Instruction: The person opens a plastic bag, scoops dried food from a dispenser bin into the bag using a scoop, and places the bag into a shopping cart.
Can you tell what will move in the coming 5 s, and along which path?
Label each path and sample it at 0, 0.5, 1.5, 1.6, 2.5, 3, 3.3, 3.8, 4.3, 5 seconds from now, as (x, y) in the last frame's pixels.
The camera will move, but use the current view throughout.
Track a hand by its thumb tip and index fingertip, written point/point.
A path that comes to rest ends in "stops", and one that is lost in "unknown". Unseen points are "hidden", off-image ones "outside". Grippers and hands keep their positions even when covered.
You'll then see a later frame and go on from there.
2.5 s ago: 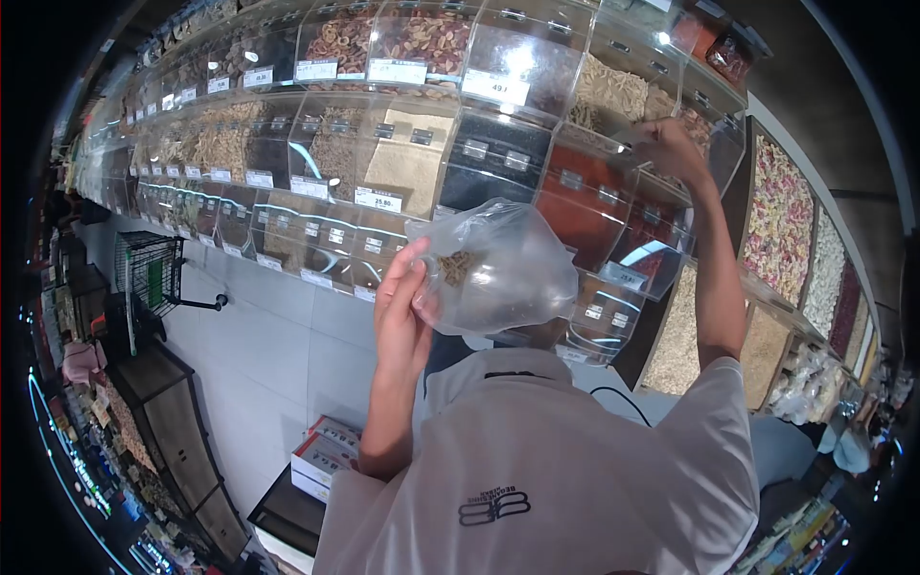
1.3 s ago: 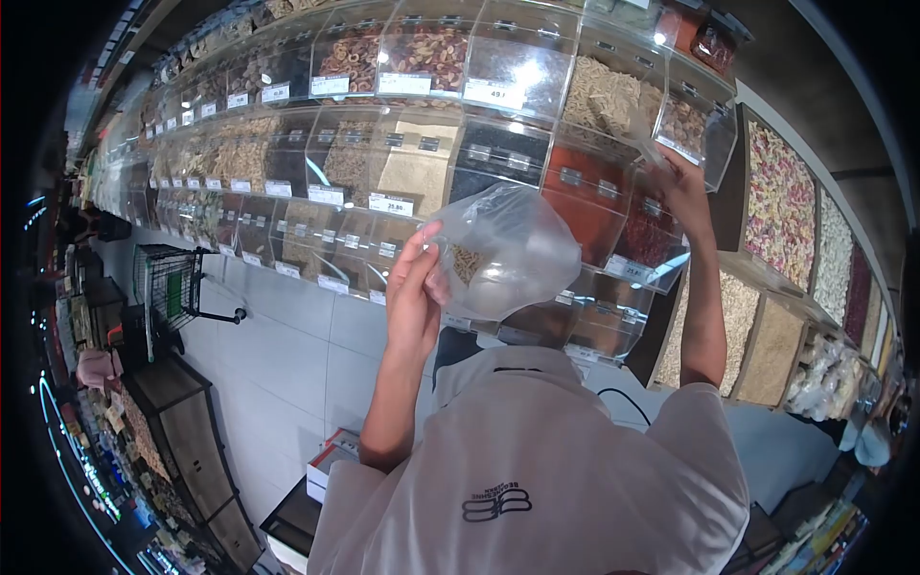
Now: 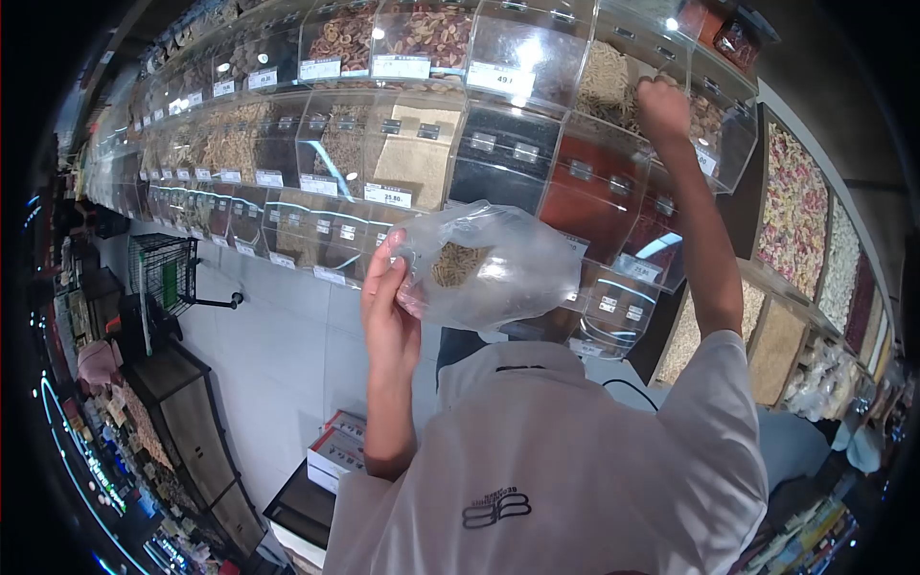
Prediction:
clear plastic bag of dried food: (489, 267) (495, 270) (506, 278) (504, 278) (497, 270) (495, 267) (493, 266) (495, 269) (503, 274) (503, 277)
translucent plastic scoop: (632, 95) (625, 73) (646, 113) (644, 113) (592, 155) (646, 119) (638, 85) (634, 80) (630, 118) (645, 107)
left hand: (397, 261)/(398, 230) (409, 262)/(412, 230) (421, 272)/(428, 240) (424, 270)/(430, 238) (422, 274)/(425, 244) (411, 272)/(415, 242) (411, 265)/(416, 238) (413, 263)/(416, 237) (422, 268)/(426, 241) (423, 277)/(427, 245)
right hand: (648, 95)/(647, 93) (663, 99)/(643, 73) (651, 143)/(648, 118) (653, 145)/(652, 121) (675, 212)/(651, 177) (667, 124)/(663, 107) (674, 105)/(663, 85) (662, 87)/(651, 77) (649, 132)/(633, 123) (657, 150)/(652, 130)

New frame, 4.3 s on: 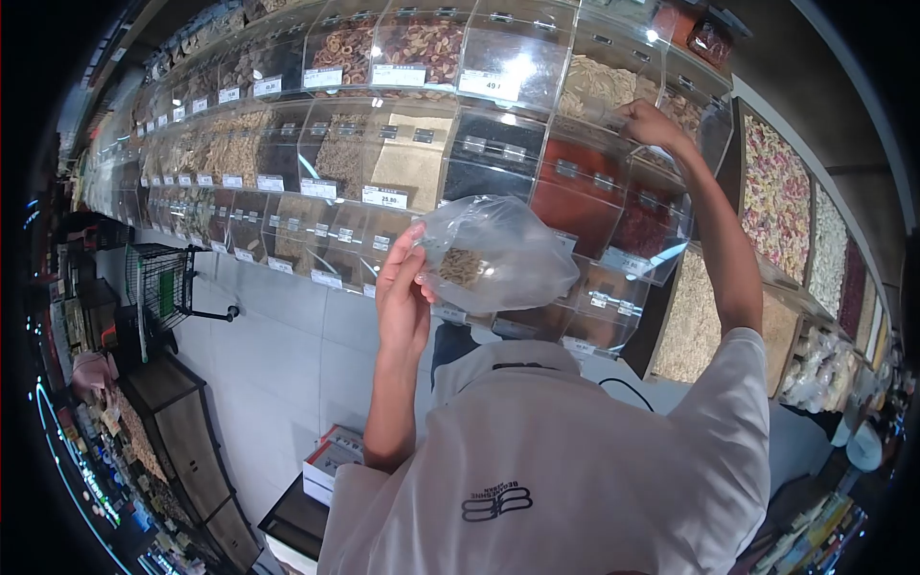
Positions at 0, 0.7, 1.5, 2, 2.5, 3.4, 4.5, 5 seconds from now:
translucent plastic scoop: (611, 118) (623, 106) (504, 235) (625, 81) (603, 110) (602, 117) (576, 178) (590, 142)
right hand: (629, 130)/(614, 123) (636, 144)/(631, 127) (578, 254)/(551, 228) (638, 101)/(639, 98) (639, 112)/(633, 103) (624, 124)/(616, 115) (650, 214)/(630, 185) (655, 188)/(638, 155)

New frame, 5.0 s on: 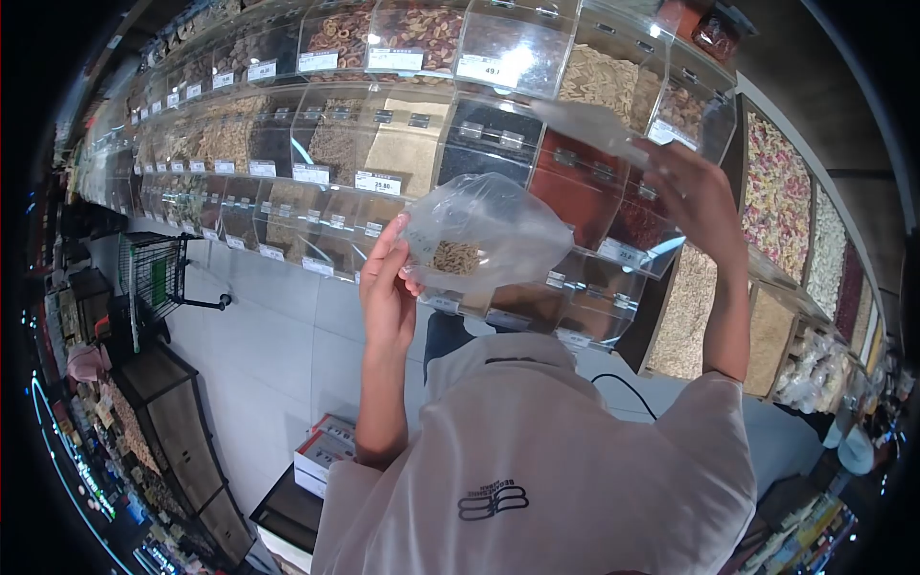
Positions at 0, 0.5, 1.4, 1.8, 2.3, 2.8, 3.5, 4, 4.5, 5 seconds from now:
translucent plastic scoop: (592, 128) (611, 99) (599, 100) (604, 102) (620, 94) (589, 165) (591, 145) (616, 64) (618, 77) (629, 105)
left hand: (403, 243)/(406, 216) (400, 229)/(402, 206) (408, 224)/(412, 202) (412, 227)/(415, 205) (405, 240)/(407, 214) (408, 243)/(410, 217) (404, 269)/(407, 242) (401, 260)/(403, 234) stops
right hand: (658, 178)/(642, 143) (630, 98)/(637, 98) (632, 116)/(623, 99) (625, 114)/(619, 120) (645, 126)/(639, 115) (657, 212)/(642, 183) (655, 197)/(650, 167) (625, 92)/(624, 89) (641, 98)/(639, 83) (661, 105)/(646, 95)

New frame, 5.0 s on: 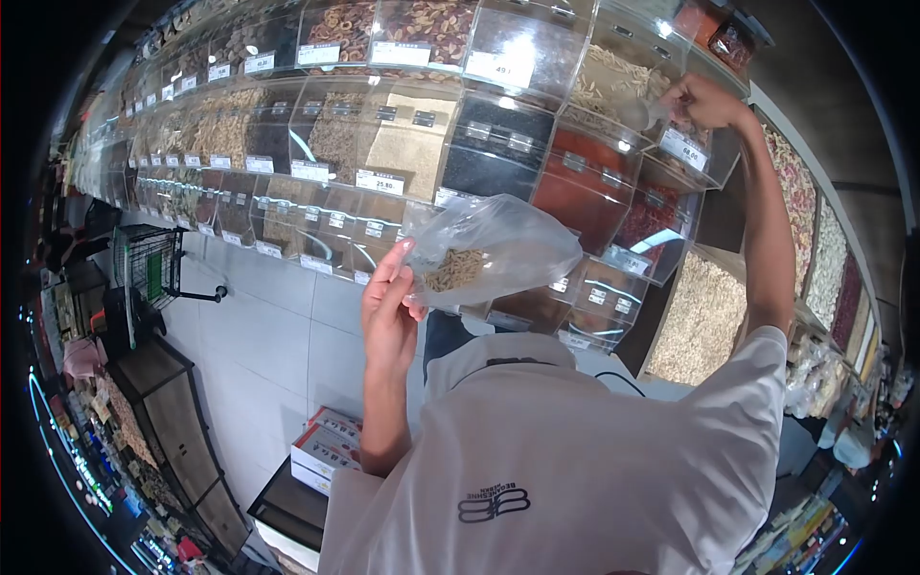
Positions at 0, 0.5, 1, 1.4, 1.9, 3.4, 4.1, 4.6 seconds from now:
clear plastic bag of dried food: (487, 252) (498, 253) (501, 256) (499, 254) (492, 261) (508, 246) (501, 254) (491, 255)
translucent plastic scoop: (643, 112) (622, 116) (639, 111) (641, 116) (573, 229) (620, 109) (639, 132) (560, 225)
left hand: (406, 268)/(410, 240) (426, 262)/(428, 235) (419, 266)/(422, 237) (427, 268)/(430, 238) (429, 274)/(432, 244) (434, 256)/(435, 230) (431, 271)/(434, 240) (419, 277)/(420, 246)
right hand: (675, 114)/(660, 102) (639, 124)/(631, 119) (663, 135)/(655, 124) (663, 145)/(657, 131) (655, 261)/(639, 232) (648, 124)/(637, 119) (681, 181)/(671, 156) (635, 268)/(627, 232)

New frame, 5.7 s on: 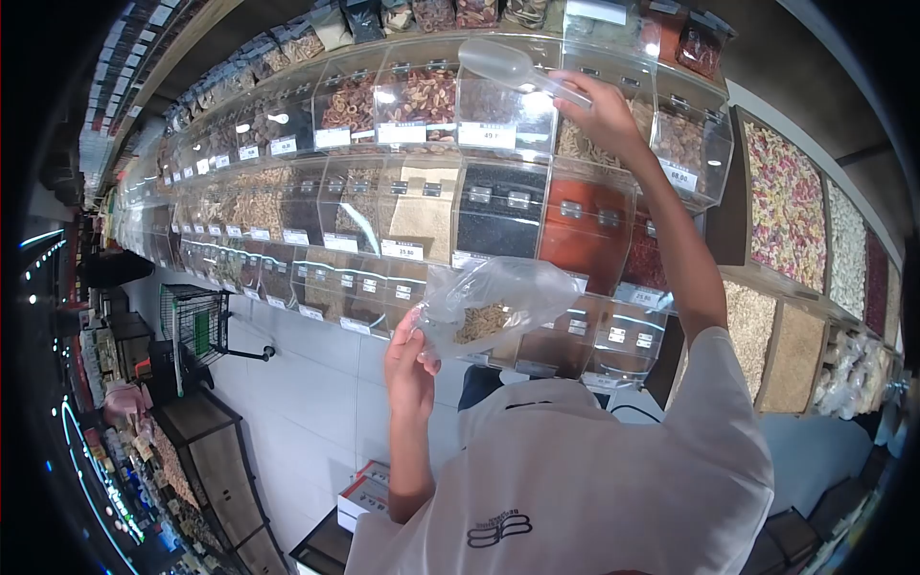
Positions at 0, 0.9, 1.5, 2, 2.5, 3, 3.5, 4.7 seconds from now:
clear plastic bag of dried food: (493, 303) (497, 304) (500, 303) (485, 310) (487, 306) (487, 308) (483, 310) (459, 339)
translucent plastic scoop: (510, 68) (460, 41) (460, 41) (460, 41) (460, 41) (460, 41) (460, 41) hidden
clear hinged bin lid with price label: (601, 26) (597, 23) (597, 21) (597, 21) (597, 21) (597, 21) (597, 22) (590, 110)
left hand: (420, 331)/(419, 307) (420, 331)/(421, 308) (424, 331)/(428, 309) (409, 342)/(409, 321) (409, 335)/(410, 313) (407, 337)/(408, 316) (402, 337)/(402, 317) (437, 356)/(437, 321)
right hand: (558, 102)/(555, 75) (594, 38)/(605, 18) (551, 57)/(550, 35) (525, 57)/(526, 37) (528, 58)/(529, 40) (528, 59)/(528, 40) (597, 33)/(611, 16) (481, 349)/(468, 327)

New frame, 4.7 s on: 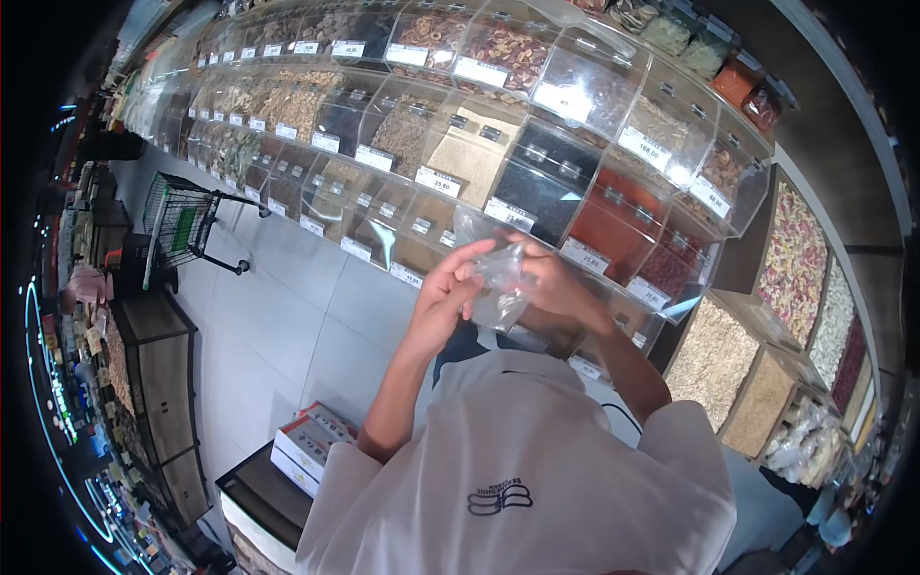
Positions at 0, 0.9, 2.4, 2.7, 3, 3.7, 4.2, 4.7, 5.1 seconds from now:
clear plastic bag of dried food: (497, 273) (385, 299) (210, 363) (180, 346) (149, 326) (129, 300) (115, 292) (108, 272) (122, 238)
left hand: (482, 279)/(488, 245) (367, 296)/(380, 277) (189, 360)/(195, 356) (178, 348)/(184, 350) (142, 330)/(153, 330) (120, 314)/(122, 310) (118, 296)/(117, 295) (105, 269)/(107, 267) (117, 243)/(118, 241)
right hand: (508, 293)/(501, 268) (452, 268)/(449, 241) (235, 356)/(233, 328) (233, 318)/(232, 307) (232, 290)/(234, 289) (138, 224)/(136, 247) (119, 267)/(117, 277) (112, 247)/(113, 253) (148, 222)/(147, 221)

